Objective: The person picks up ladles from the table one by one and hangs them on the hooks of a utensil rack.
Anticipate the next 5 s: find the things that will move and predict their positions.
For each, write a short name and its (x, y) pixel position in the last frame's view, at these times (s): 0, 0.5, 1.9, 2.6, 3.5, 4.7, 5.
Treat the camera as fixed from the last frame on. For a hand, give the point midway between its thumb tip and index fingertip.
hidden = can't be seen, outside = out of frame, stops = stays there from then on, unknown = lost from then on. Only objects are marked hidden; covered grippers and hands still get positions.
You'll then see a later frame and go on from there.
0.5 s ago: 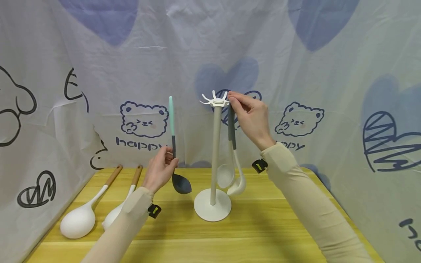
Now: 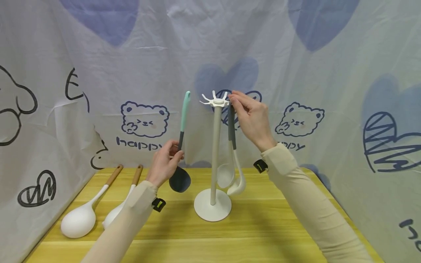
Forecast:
dark ladle with mint handle: (180, 146) (185, 140) (189, 131) (199, 139) (204, 144) (207, 143) (208, 143)
left hand: (184, 148) (189, 141) (192, 132) (199, 143) (202, 149) (205, 148) (207, 148)

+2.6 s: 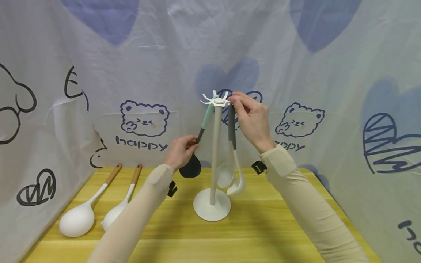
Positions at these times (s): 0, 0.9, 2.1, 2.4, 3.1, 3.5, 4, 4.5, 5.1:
dark ladle with mint handle: (199, 139) (204, 143) (207, 143) stops
left hand: (199, 143) (202, 149) (205, 148) (207, 148) (208, 150) (206, 153) (192, 161) (176, 166) (156, 170)
right hand: (229, 100) (228, 100) (228, 100) (228, 100) (228, 101) (228, 100) (228, 100) (229, 99) (238, 111)

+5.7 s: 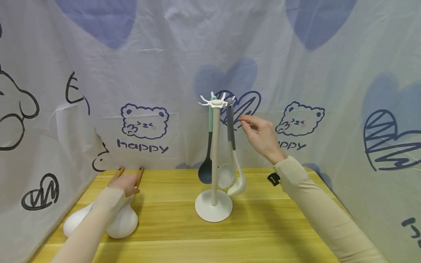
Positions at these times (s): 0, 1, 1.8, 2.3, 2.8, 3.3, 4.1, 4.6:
white ladle with wooden handle: (130, 199) (129, 199) (133, 196) (137, 196) (148, 190) (158, 178) (170, 159) (181, 148)
left hand: (143, 181) (136, 193) (137, 194) (143, 192) (154, 187) (163, 176) (174, 163) (183, 153)
right hand: (237, 121) (240, 124) (239, 124) (237, 123) (233, 114) (235, 103) (228, 100) (228, 102)

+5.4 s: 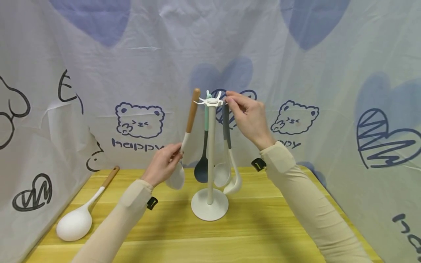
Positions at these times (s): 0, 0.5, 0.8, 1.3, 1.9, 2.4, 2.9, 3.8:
white ladle with wooden handle: (184, 143) (187, 144) (189, 146) (192, 146) (194, 145) stops
left hand: (185, 150) (188, 151) (190, 152) (192, 151) (191, 153) (191, 155) (188, 158) (168, 167)
right hand: (223, 100) (223, 101) (223, 101) (223, 101) (223, 101) (223, 101) (223, 101) (231, 104)

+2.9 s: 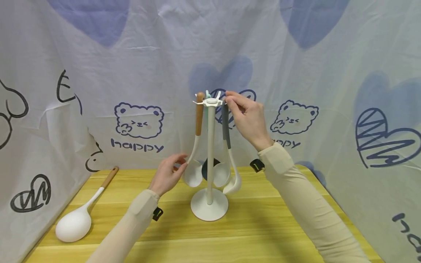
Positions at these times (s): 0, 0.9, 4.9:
left hand: (188, 159) (168, 167) (99, 199)
right hand: (223, 101) (230, 104) (240, 139)

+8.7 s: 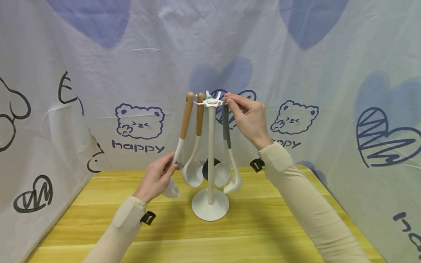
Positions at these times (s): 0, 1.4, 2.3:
large white ladle with wooden handle: (178, 150) (191, 152) hidden
left hand: (180, 159) (191, 164) unknown

